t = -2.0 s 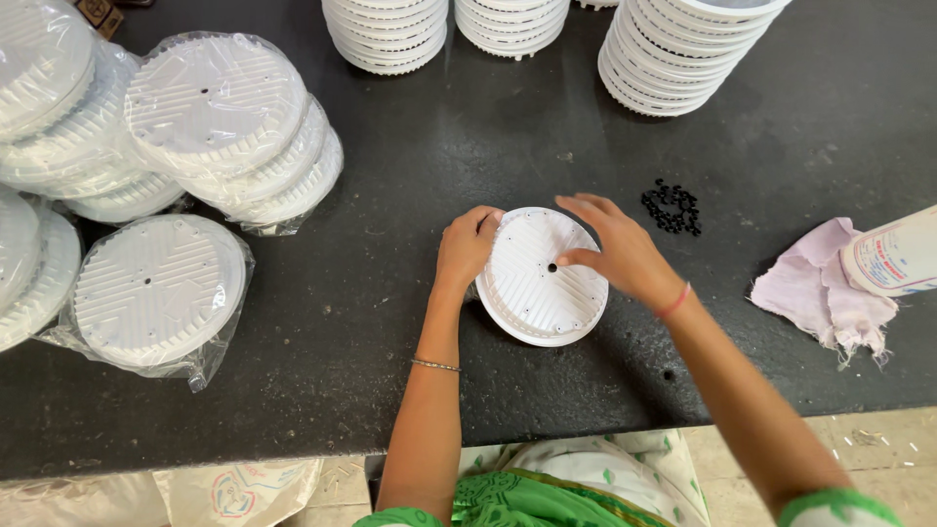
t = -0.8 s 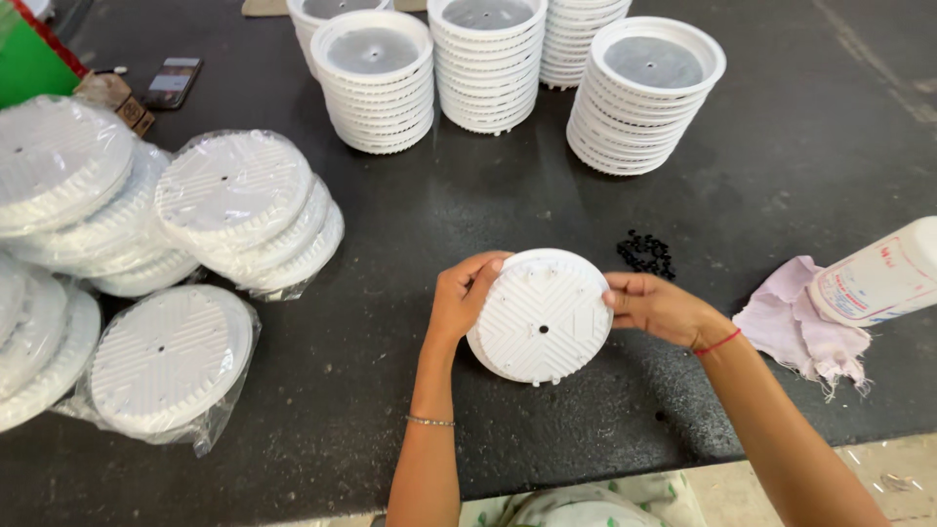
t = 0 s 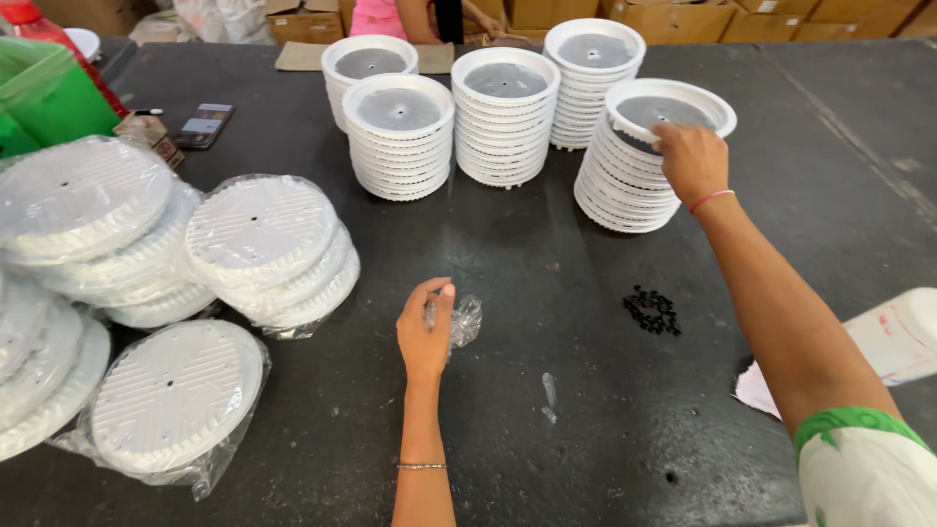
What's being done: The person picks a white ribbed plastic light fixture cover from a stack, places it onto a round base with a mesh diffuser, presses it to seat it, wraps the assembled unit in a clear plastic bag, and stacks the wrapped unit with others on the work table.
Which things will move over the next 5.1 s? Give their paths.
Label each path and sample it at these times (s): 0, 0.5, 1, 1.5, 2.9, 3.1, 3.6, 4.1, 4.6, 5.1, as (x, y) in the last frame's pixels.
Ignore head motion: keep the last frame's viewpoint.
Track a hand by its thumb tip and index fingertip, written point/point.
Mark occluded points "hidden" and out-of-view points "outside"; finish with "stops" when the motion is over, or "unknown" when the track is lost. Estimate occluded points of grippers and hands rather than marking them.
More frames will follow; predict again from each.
white ribbed round light fixture: (669, 114) (625, 125) (647, 131) (671, 137) stops
white ribbed round light fixture: (259, 230) (259, 230) (259, 230) (269, 217) (488, 409) (481, 417) (460, 404) (495, 389) (557, 391) (546, 418)
white ribbed round light fixture: hidden hidden hidden hidden (505, 406) (497, 412) (477, 397) (505, 382) hidden hidden
crumpled clear plastic bag: (461, 319) (447, 330) (307, 354) (305, 345) (575, 498) (565, 506) (490, 475) (577, 455) stops
clear plastic wrapping bag: (259, 237) (259, 237) (259, 237) (271, 224) (492, 404) (485, 411) (467, 396) (494, 379) (548, 396) (562, 419)
left hand: (448, 288)/(445, 283) (450, 281)/(446, 286) (241, 250)/(236, 285) (265, 215)/(216, 251) (494, 397)/(484, 375) (474, 403)/(470, 393) (384, 389)/(376, 379) (427, 372)/(427, 369) (595, 389)/(602, 382) (452, 370)/(437, 359)
right hand: (651, 125)/(640, 117) (623, 172)/(620, 162) (610, 369)/(604, 356) (591, 374)/(586, 364) (507, 410)/(493, 377) (499, 410)/(490, 397) (537, 372)/(531, 354) (552, 362)/(545, 346) (587, 368)/(580, 348) (578, 405)/(572, 366)

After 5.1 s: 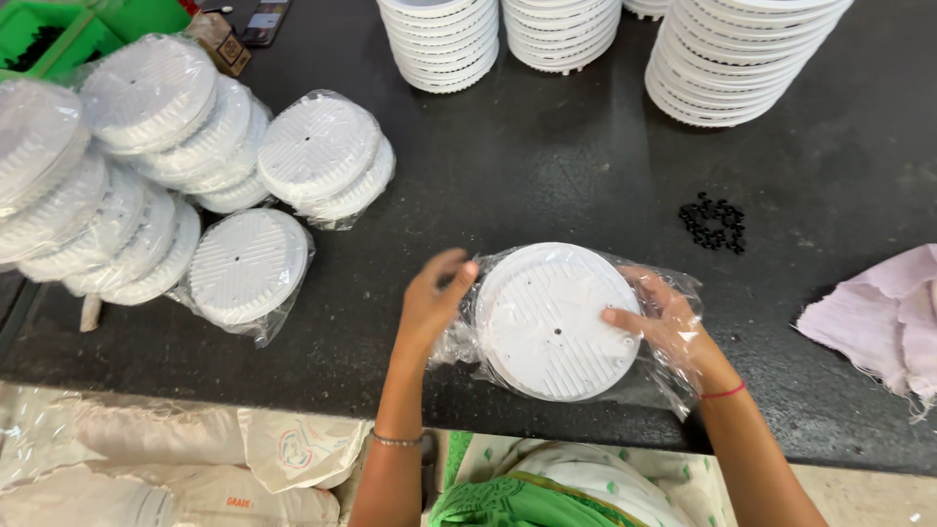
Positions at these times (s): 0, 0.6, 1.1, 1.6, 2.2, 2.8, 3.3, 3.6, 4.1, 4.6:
white ribbed round light fixture: (558, 324) (635, 273) (603, 272) stops
crumpled clear plastic bag: (454, 343) (403, 274) (407, 294) hidden hidden hidden hidden hidden hidden hidden
clear plastic wrapping bag: (583, 328) (490, 272) (464, 269) (453, 236) (485, 257) (501, 264) (501, 265) (503, 266) stops
small black rubber grommet: hidden hidden hidden hidden (705, 224) (612, 269) stops
left hand: (475, 270)/(467, 259) (399, 230)/(404, 231) (474, 289)/(446, 258) (442, 229)/(437, 205) (497, 226)/(489, 228) (518, 225)/(502, 216) (518, 225)/(503, 215) (522, 227)/(506, 217) (521, 226)/(507, 218) (529, 234)/(516, 232)
right hand: (605, 316)/(610, 278) (696, 278)/(698, 262) (653, 287)/(669, 279) (750, 241)/(750, 229) (717, 227)/(710, 218) (625, 264)/(619, 264) (626, 263)/(621, 260) (625, 272)/(620, 264) (626, 272)/(619, 262) (636, 288)/(620, 271)

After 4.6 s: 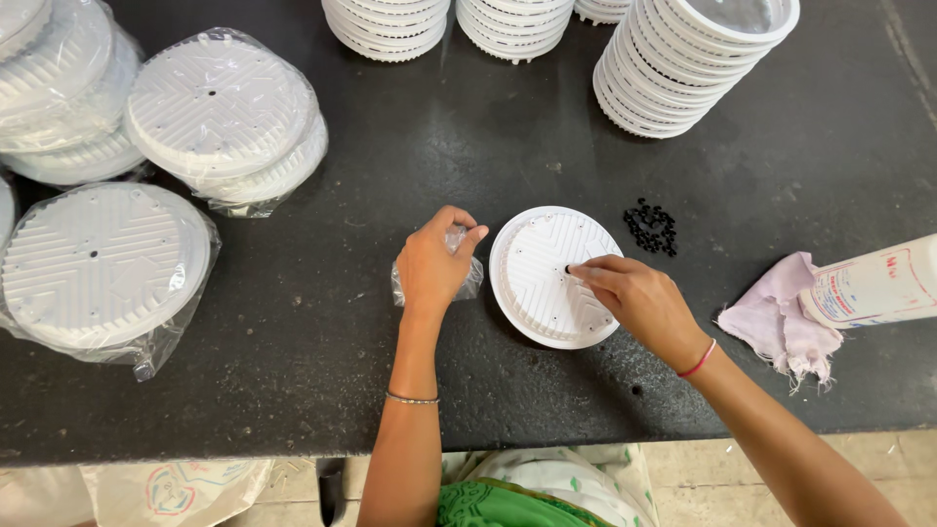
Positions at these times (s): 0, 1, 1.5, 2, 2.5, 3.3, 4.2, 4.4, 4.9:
white ribbed round light fixture: (561, 275) (561, 275) (601, 315) (661, 261) outside outside stops
white ribbed round light fixture: hidden hidden (551, 273) (551, 273) (551, 273) (551, 273) (555, 273) (557, 264) (504, 281)
clear plastic wrapping bag: (449, 271) (450, 288) (460, 297) (445, 265) (434, 251) (425, 251) (424, 252) (425, 250) (416, 295)
small black rubber grommet: (568, 269) (563, 271) (609, 309) (646, 261) outside outside hidden hidden hidden
left hand: (483, 230)/(468, 228) (477, 253)/(482, 243) (485, 263)/(501, 246) (446, 224)/(449, 212) (430, 208)/(432, 198) (419, 212)/(420, 199) (417, 212)/(419, 201) (422, 208)/(417, 197) (443, 216)/(455, 228)
right hand: (589, 288)/(573, 271) (608, 291)/(572, 272) (683, 334)/(653, 323) (732, 298)/(723, 292) outside (583, 252)/(576, 232) (541, 352)/(538, 324) (549, 325)/(545, 307) (578, 278)/(555, 275)

